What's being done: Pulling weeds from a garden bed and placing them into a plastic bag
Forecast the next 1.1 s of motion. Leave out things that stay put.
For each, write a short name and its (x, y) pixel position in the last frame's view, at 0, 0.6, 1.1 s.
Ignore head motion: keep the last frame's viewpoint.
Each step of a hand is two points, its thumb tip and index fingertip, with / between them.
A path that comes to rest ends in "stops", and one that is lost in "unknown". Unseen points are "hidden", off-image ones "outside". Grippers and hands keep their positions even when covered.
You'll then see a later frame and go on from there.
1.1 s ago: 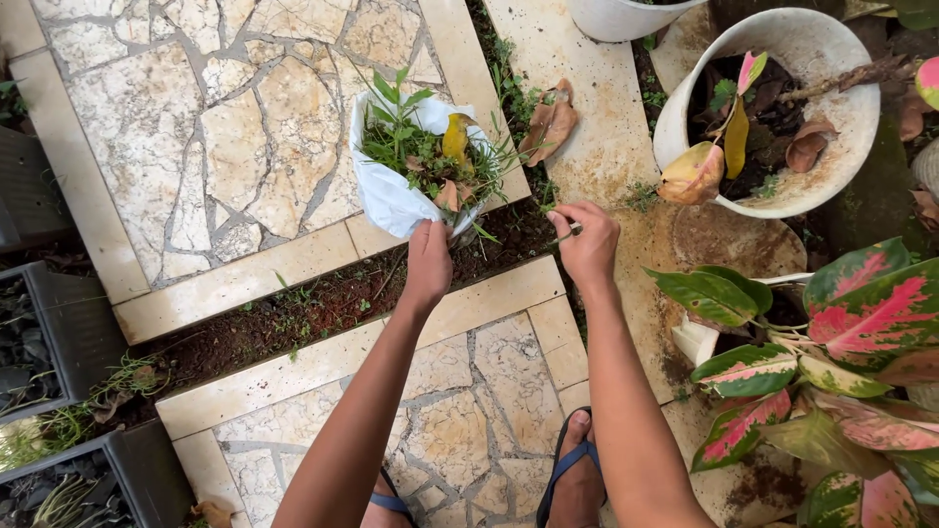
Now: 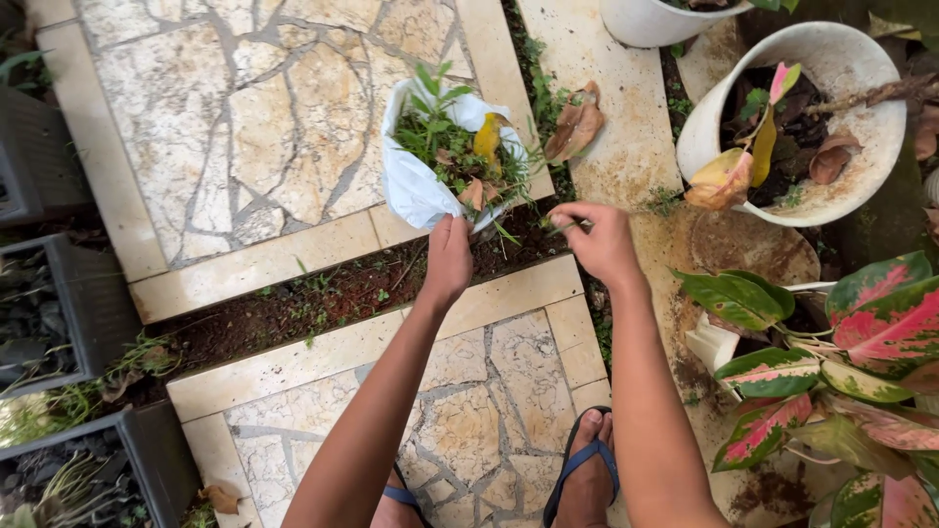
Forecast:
white plastic bag of weeds: (450, 155) (419, 158) (409, 162)
left hand: (466, 221)/(462, 238) (390, 223)/(398, 202) (372, 216)/(394, 211)
right hand: (560, 218)/(554, 214) (445, 196)/(416, 170) (445, 231)/(408, 182)

